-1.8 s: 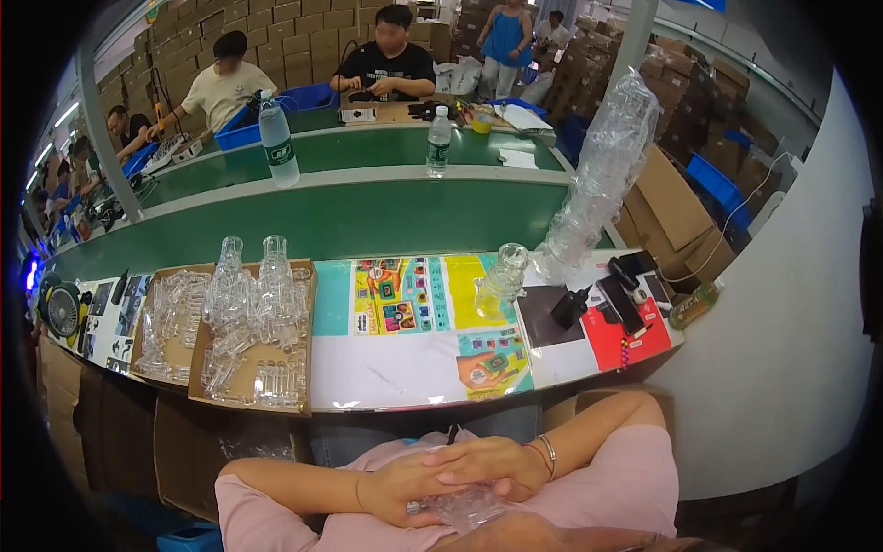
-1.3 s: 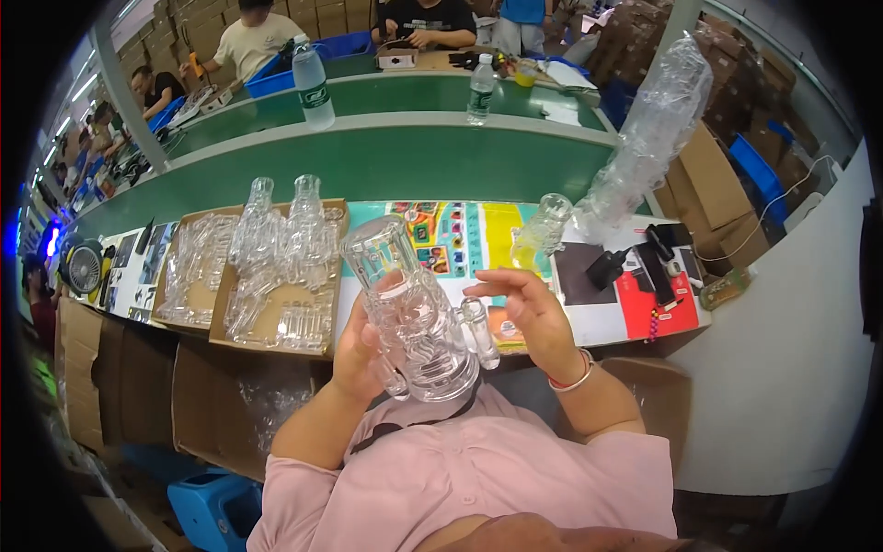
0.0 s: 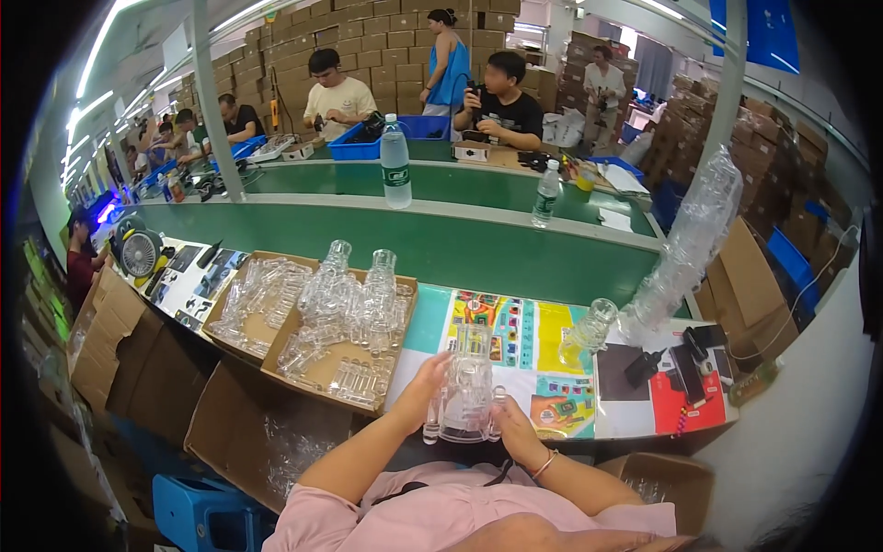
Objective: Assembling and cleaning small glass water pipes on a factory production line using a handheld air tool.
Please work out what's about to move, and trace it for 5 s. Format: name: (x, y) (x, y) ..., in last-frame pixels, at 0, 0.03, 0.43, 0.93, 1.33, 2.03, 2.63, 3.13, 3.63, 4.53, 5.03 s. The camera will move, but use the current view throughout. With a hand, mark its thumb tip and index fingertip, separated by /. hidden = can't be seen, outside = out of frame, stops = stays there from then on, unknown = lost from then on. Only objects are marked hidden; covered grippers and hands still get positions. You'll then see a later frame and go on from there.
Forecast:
clear glass water pipe: (468, 386) (466, 386) (446, 334) (437, 337) stops
black squeeze bottle with nozzle: (643, 367) (643, 367) (643, 367) (643, 367) (643, 367) (643, 367) (643, 367) (643, 367) (666, 378) (542, 377) (575, 386)
small glass tube attachment: hidden hidden hidden hidden hidden hidden hidden hidden hidden (431, 382) (504, 399)
left hand: (436, 366)/(446, 357) (432, 362)/(439, 352) (397, 402)/(444, 377) (332, 541)/outside outside (611, 477)/(612, 437) (522, 527)/(547, 518) (423, 459)/(407, 461) (334, 372)/(329, 365) (415, 392)/(413, 372) (487, 427)/(480, 399)
right hand: (493, 409)/(485, 399) (491, 405)/(484, 399) (468, 350)/(465, 352) (488, 379)/(489, 364) (523, 423)/(527, 403) (524, 424)/(523, 408) (521, 428)/(519, 417) (637, 386)/(669, 377) (656, 376)/(662, 374) (580, 389)/(578, 361) (622, 388)/(594, 370)

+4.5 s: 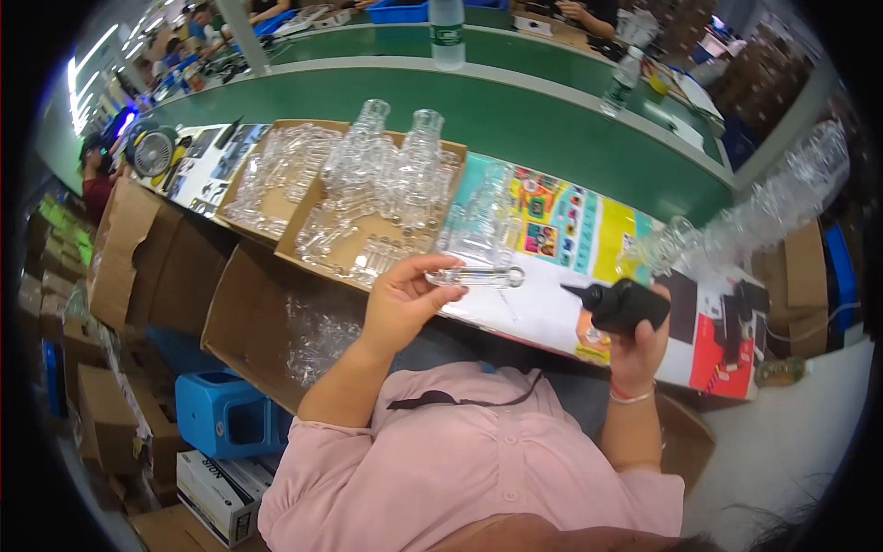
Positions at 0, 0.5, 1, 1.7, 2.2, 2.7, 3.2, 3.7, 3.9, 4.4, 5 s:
black squeeze bottle with nozzle: (624, 306) (707, 351) (717, 383) (701, 377) (700, 371) (670, 401) (649, 424) (622, 436) (622, 435) (665, 403) (618, 311)
small glass tube attachment: (476, 277) (560, 315) (559, 319) (561, 320) (561, 324) (544, 327) (538, 350) (529, 375) (526, 364) (526, 338) (489, 289)
left hand: (455, 289)/(455, 262) (535, 347)/(536, 311) (534, 353)/(538, 318) (532, 353)/(539, 321) (534, 354)/(544, 322) (524, 351)/(541, 323) (534, 364)/(534, 317) (526, 373)/(527, 326) (527, 370)/(517, 322) (524, 356)/(519, 332) (496, 297)/(493, 275)
right hand: (650, 325)/(649, 285) (702, 347)/(675, 311) (661, 404)/(673, 344) (650, 407)/(667, 345) (656, 398)/(666, 343) (604, 432)/(652, 389) (585, 466)/(636, 430) (562, 469)/(616, 452) (560, 465)/(614, 451) (599, 441)/(647, 404) (633, 304)/(611, 303)

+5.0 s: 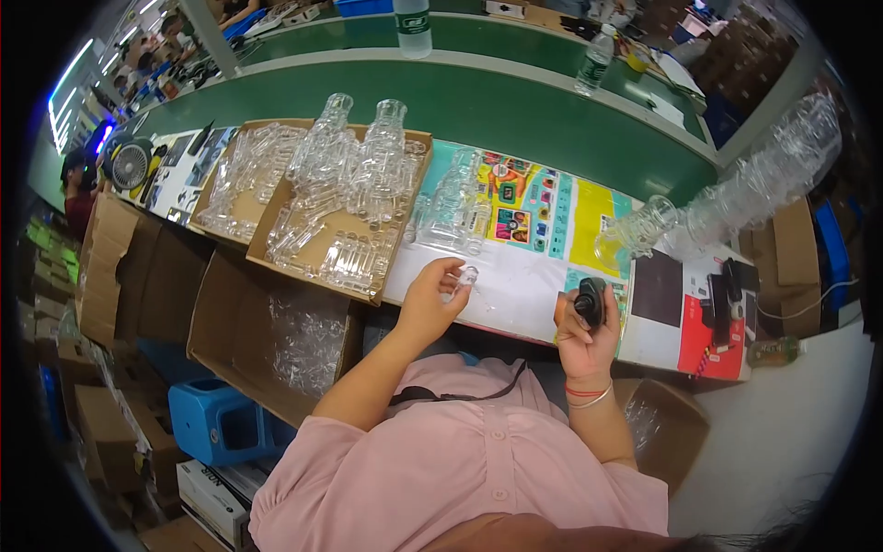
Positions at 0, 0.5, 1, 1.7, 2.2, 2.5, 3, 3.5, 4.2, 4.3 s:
black squeeze bottle with nozzle: (590, 304) (610, 304) (608, 302) (610, 310) (619, 329) (621, 336) (634, 385) (618, 413) (618, 419) (617, 421)
small glass tube attachment: hidden hidden hidden (289, 218) (490, 337) (522, 345) (542, 349) (537, 352) (530, 348) (530, 348)
left hand: (468, 290)/(463, 267) (453, 291)/(454, 282) (264, 197)/(253, 199) (285, 195)/(280, 178) (485, 352)/(491, 334) (517, 358)/(513, 330) (515, 377)/(502, 350) (514, 384)/(495, 357) (503, 379)/(499, 357) (502, 378)/(500, 356)
right hand: (612, 290)/(588, 291) (624, 289)/(602, 284) (624, 285)/(600, 281) (629, 295)/(600, 289) (644, 316)/(620, 320) (655, 322)/(632, 308) (656, 406)/(649, 347) (619, 437)/(635, 377) (614, 440)/(631, 387) (608, 447)/(630, 393)

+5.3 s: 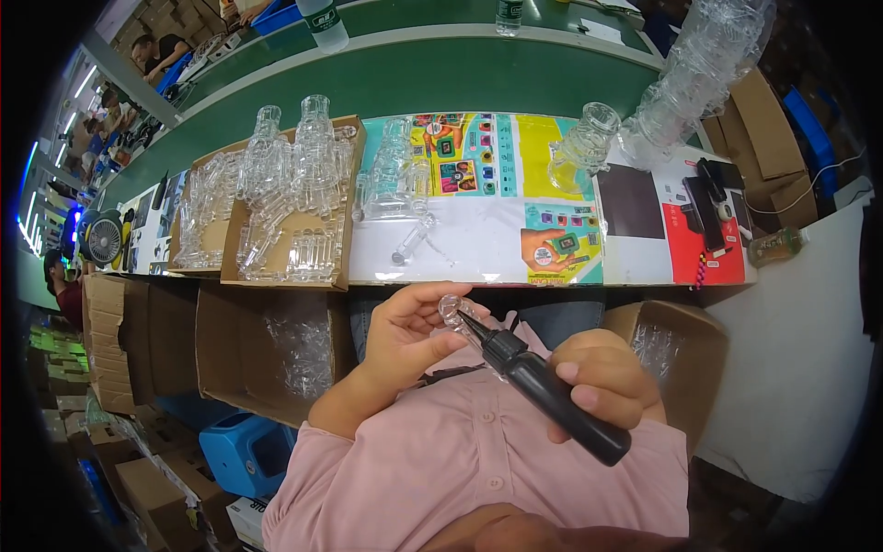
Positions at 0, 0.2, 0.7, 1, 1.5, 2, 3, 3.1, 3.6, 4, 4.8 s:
clear glass water pipe: (584, 145) (584, 145) (584, 145) (584, 145) (584, 145) (584, 145) (584, 145) (584, 145) (584, 145) (584, 145) (539, 193)
black squeeze bottle with nozzle: (557, 399) (545, 404) (541, 400) (561, 375) (615, 239) (685, 210) (666, 204) stops
small glass tube attachment: (414, 240) (414, 240) (414, 240) (414, 240) (414, 240) (414, 240) hidden hidden (422, 240) (542, 262) (589, 259)
small glass tube attachment: (462, 320) (455, 310) (464, 304) (457, 294) (495, 299) (502, 288) (486, 166) (485, 163) (473, 162) stops
left hand: (464, 343)/(463, 286) (465, 339)/(458, 286) (455, 325)/(439, 286) (448, 317)/(439, 293) (478, 305)/(466, 270) (489, 265)/(500, 250) (484, 168)/(477, 158) (482, 164)/(475, 153) (417, 261)/(404, 250) (529, 281)/(529, 251) (538, 241)/(520, 188)
right hand: (539, 436)/(577, 396) (523, 432)/(563, 407) (518, 431)/(558, 399) (547, 417)/(578, 362) (644, 230)/(618, 207) (689, 230)/(680, 212) (647, 206)/(668, 198) (650, 206)/(675, 199) (629, 267)/(647, 246) (572, 251)/(571, 230) (610, 246)/(608, 220)

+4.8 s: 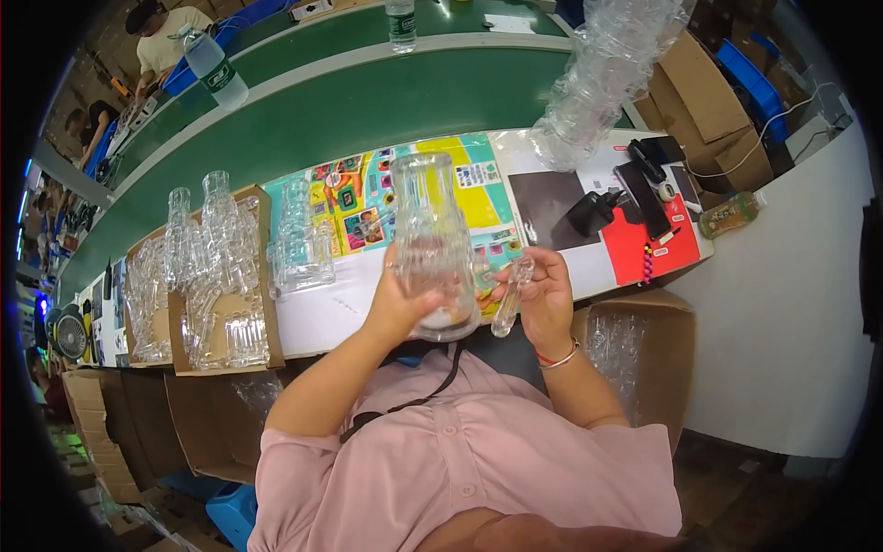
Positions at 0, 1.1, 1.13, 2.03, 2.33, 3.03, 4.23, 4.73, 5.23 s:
clear glass water pipe: (432, 251) (367, 361) (371, 369) (330, 361) (304, 371) (326, 340) (295, 343) (317, 361) (330, 364)
small glass tube attachment: (512, 295) (443, 379) (449, 385) (417, 379) (392, 379) hidden (294, 395) (311, 417) (319, 419)
small glass tube attachment: (377, 207) (377, 207) (377, 207) (377, 207) hidden hidden (418, 288) (414, 353) (417, 366)
left hand: (446, 296)/(426, 232) (396, 418)/(365, 321) (392, 421)/(365, 325) (364, 417)/(343, 325) (354, 431)/(312, 335) (338, 426)/(265, 351) (295, 386)/(284, 311) (325, 405)/(316, 327) (327, 406)/(323, 323)
right hand: (530, 282)/(526, 248) (449, 398)/(448, 328) (451, 405)/(447, 327) (396, 257)/(344, 274) (407, 369)/(376, 346) (376, 410)/(365, 320) (411, 291)/(405, 263) (413, 368)/(401, 330) (410, 381)/(405, 343)

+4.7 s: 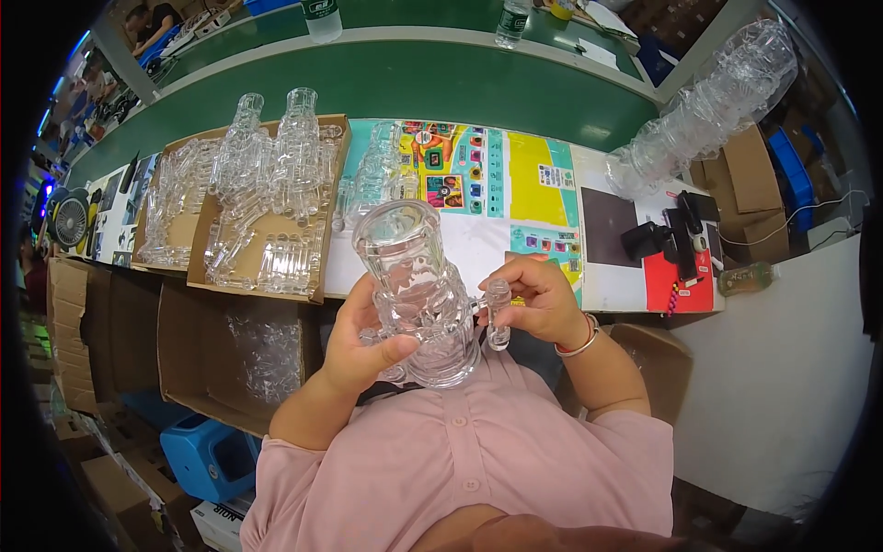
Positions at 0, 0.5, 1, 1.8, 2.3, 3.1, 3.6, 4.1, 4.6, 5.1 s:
clear glass water pipe: (418, 294) (425, 300) (476, 351) (455, 293) (432, 250) (470, 180) stops
small glass tube attachment: (382, 355) (387, 360) (395, 355) (407, 348) (393, 304) (441, 207) (441, 207) (441, 207) hidden hidden
small glass tube attachment: (497, 313) (495, 327) (500, 329) (509, 333) (501, 279) (505, 205) (505, 205) (505, 205) hidden hidden
left hand: (413, 342)/(404, 264) (413, 344)/(409, 263) (448, 403)/(455, 322) (443, 303)/(449, 259) (360, 224)/(426, 214) (432, 286)/(438, 276) (440, 274)/(446, 264) (431, 279)/(435, 269) (419, 260)/(427, 244) (410, 261)/(418, 252)
right hand: (498, 325)/(487, 289) (486, 339)/(487, 303) (525, 305)/(463, 291) (515, 221)/(461, 237) (506, 288)/(475, 251) (558, 183)/(573, 151) unknown

